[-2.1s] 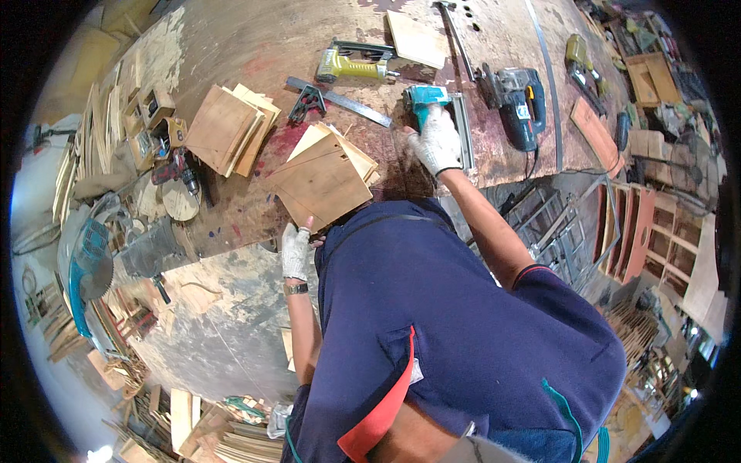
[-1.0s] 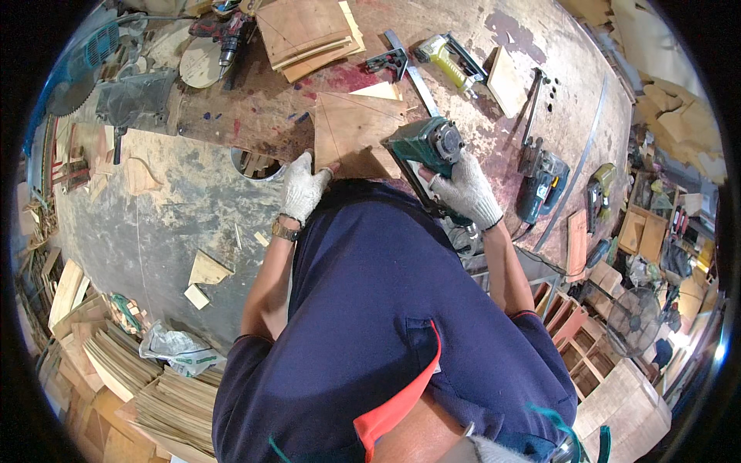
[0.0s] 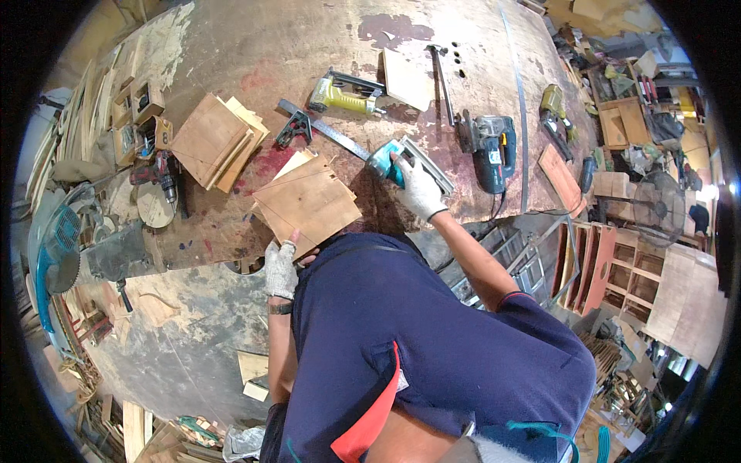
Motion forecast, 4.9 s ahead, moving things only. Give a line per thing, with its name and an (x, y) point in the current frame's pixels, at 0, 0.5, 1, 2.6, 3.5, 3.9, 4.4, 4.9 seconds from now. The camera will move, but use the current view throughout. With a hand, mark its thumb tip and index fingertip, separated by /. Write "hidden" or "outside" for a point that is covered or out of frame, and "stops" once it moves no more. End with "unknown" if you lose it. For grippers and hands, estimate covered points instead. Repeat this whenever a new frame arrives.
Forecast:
teal nail gun: (405, 166) (385, 181) stops
claw hammer: (443, 81) (447, 74) (334, 141) (335, 166) (325, 228) (298, 196) (306, 198) (426, 126)
brown plywood piece with pencil lines: (307, 205) (286, 206) (238, 209) (288, 210) (292, 212) (294, 212) (295, 212) (208, 242)
left hand: (294, 231)/(293, 228) (284, 230)/(280, 224) (256, 232)/(246, 227) (282, 235)/(281, 224) (284, 238)/(279, 222) (281, 239)/(277, 219) (279, 242)/(278, 218) (222, 265)/(217, 261)
right hand: (396, 186)/(394, 159) (439, 90)/(447, 87) (361, 173)/(352, 151) (369, 186)/(361, 169) (352, 218)/(342, 212) (329, 202)/(326, 197) (341, 202)/(331, 192) (432, 147)/(437, 133)

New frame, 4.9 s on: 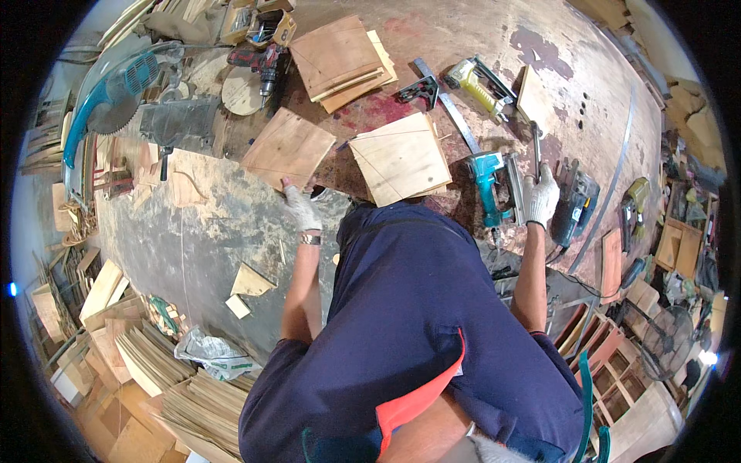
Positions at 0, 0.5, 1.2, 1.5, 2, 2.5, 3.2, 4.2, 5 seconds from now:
claw hammer: (537, 154) (529, 165) (528, 175) stops
pale plywood piece with pencil lines: (399, 159) (399, 159) (399, 158) (383, 157) (388, 143) (400, 155) (402, 150) stops
stack of tan and pale plywood squares: (440, 185) (440, 185) (427, 162) (410, 129) (404, 133) (422, 134) (423, 133) (414, 139) (436, 127)
left hand: (285, 178)/(280, 172) (281, 161)/(265, 167) (379, 157)/(364, 166) (358, 152)/(365, 154) (391, 165)/(384, 152) (403, 172)/(382, 143) (401, 169)/(377, 146) (401, 167)/(384, 142) (420, 161)/(391, 137)
right hand: (531, 174)/(540, 165) (528, 179)/(533, 171) (433, 127)/(429, 147) (399, 160)/(426, 143) (399, 173)/(422, 140) (423, 170)/(437, 142) (414, 181)/(444, 135) (423, 165)/(426, 148) (429, 175)/(442, 144)

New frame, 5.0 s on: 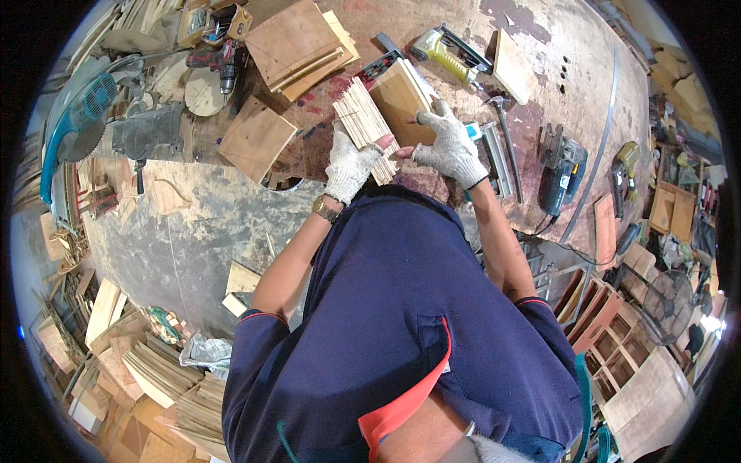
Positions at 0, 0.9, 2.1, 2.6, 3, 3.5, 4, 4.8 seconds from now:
pale plywood piece with pencil lines: (365, 130) (336, 130) (360, 98) (331, 73) (351, 112) (356, 126) (364, 131) (368, 132)
stack of tan and pale plywood squares: (405, 102) (377, 106) (429, 112) (365, 124) (397, 120) (405, 116) (410, 115) (361, 96)
left hand: (390, 140)/(359, 118) (366, 146)/(326, 131) (334, 124)/(337, 99) (317, 117)/(313, 100) (345, 161)/(328, 129) (336, 174)/(326, 152) (345, 182)/(337, 166) (348, 182)/(340, 169)
right hand: (401, 153)/(412, 119) (391, 133)/(398, 124) (482, 120)/(474, 115) (412, 128)/(414, 123) (411, 123)/(414, 119) (403, 156)/(405, 148) (413, 162)/(416, 151) (424, 158)/(423, 151)

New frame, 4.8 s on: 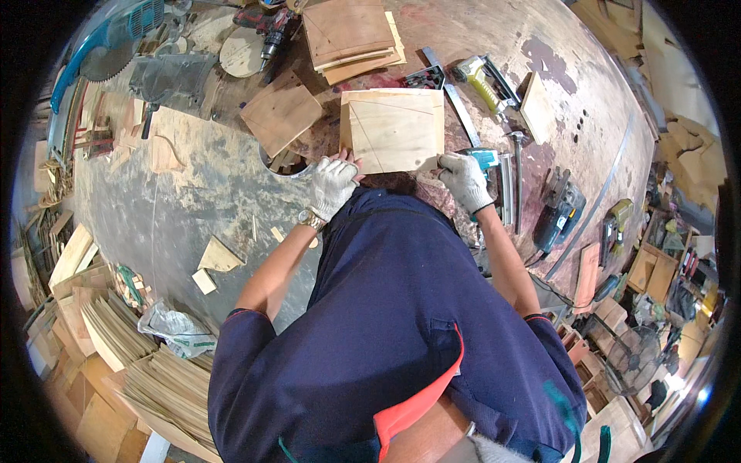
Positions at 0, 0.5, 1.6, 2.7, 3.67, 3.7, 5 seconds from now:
teal nail gun: (489, 174) (489, 174) (489, 174) (485, 173) (451, 152) (447, 148) (480, 180)
claw hammer: (518, 179) (518, 179) (518, 179) (518, 179) (518, 179) (518, 179) (517, 161)
pale plywood piece with pencil lines: (394, 134) (389, 134) (386, 133) (392, 133) (393, 136) (392, 136) (372, 120)
stack of tan and pale plywood squares: (399, 98) (437, 126) (437, 108) (427, 121) stops
left hand: (362, 178)/(357, 164) (358, 175)/(357, 162) (346, 137)/(340, 130) (364, 144)/(348, 135) (366, 145)/(354, 137) (366, 146)/(355, 137) (352, 132)/(344, 131)
right hand: (440, 172)/(441, 166) (440, 170)/(438, 167) (427, 139)/(427, 135) (468, 190)/(505, 165) (439, 160)/(448, 137) (436, 156)/(445, 134) (514, 173)/(526, 174)

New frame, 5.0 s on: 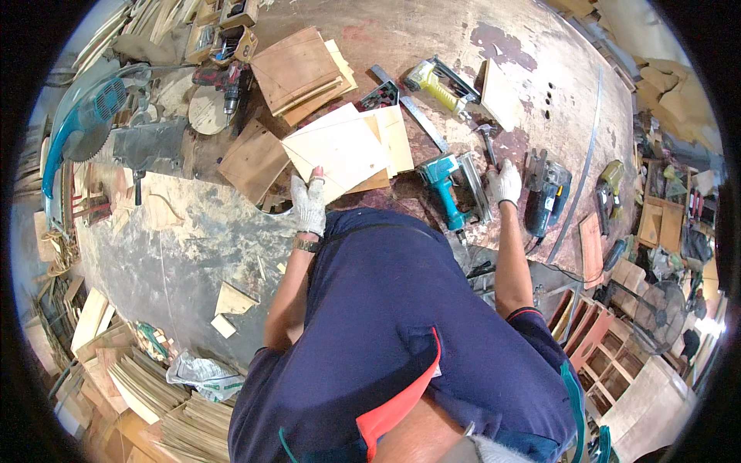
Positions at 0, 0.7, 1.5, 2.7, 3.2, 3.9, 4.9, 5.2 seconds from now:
claw hammer: (491, 152) (380, 154) (343, 153) (366, 168) (334, 143) (476, 126) (481, 151) (481, 151)
pale plywood piece with pencil lines: (337, 152) (332, 156) (334, 157) (335, 147) (336, 147) (337, 147) (248, 175) (247, 163)
stack of tan and pale plywood squares: (389, 144) (389, 144) (389, 144) (389, 144) (389, 144) (389, 144) (346, 157) (349, 156)
left hand: (319, 168)/(314, 168) (332, 170)/(314, 171) (333, 173)/(318, 174) (340, 192)/(327, 174) (338, 192)/(326, 170) (353, 187)/(331, 156) (235, 192)/(242, 190) (236, 173)/(220, 177)
right hand: (491, 165)/(503, 162) (396, 174)/(400, 171) (367, 164)/(371, 161) (388, 180)/(384, 172) (360, 161)/(361, 157) (475, 151)/(479, 143) (378, 159)/(376, 155) (398, 158)/(402, 152)

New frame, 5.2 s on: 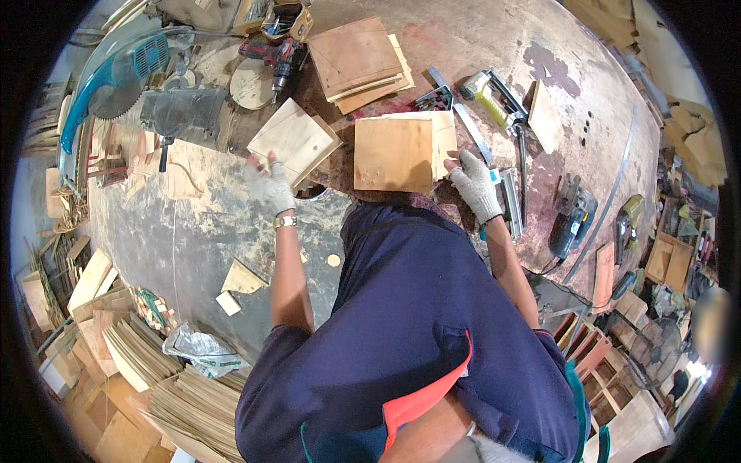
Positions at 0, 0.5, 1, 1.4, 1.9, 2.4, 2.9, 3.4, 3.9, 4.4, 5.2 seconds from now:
stack of tan and pale plywood squares: (397, 153) (397, 153) (393, 150) (410, 149) (409, 153) (434, 167) (428, 165) (427, 165) (432, 152) (411, 156) (408, 165)
left hand: (276, 151)/(258, 153) (340, 85)/(313, 72) (355, 140)/(342, 141) (371, 138)/(374, 139) (390, 154)/(396, 143) (433, 184)/(415, 153) (431, 195)/(422, 157) (429, 194)/(417, 155) (419, 203)/(419, 164) (332, 117)/(318, 108) (315, 82)/(310, 90)
right hand: (447, 163)/(450, 158) (439, 177)/(445, 168) (431, 153)/(451, 149) (429, 142)/(446, 143) (401, 176)/(433, 156) (431, 193)/(439, 171) (429, 203)/(437, 170) (429, 203)/(437, 171) (415, 172)/(459, 152) (432, 148)/(445, 128) (373, 50)/(386, 78)

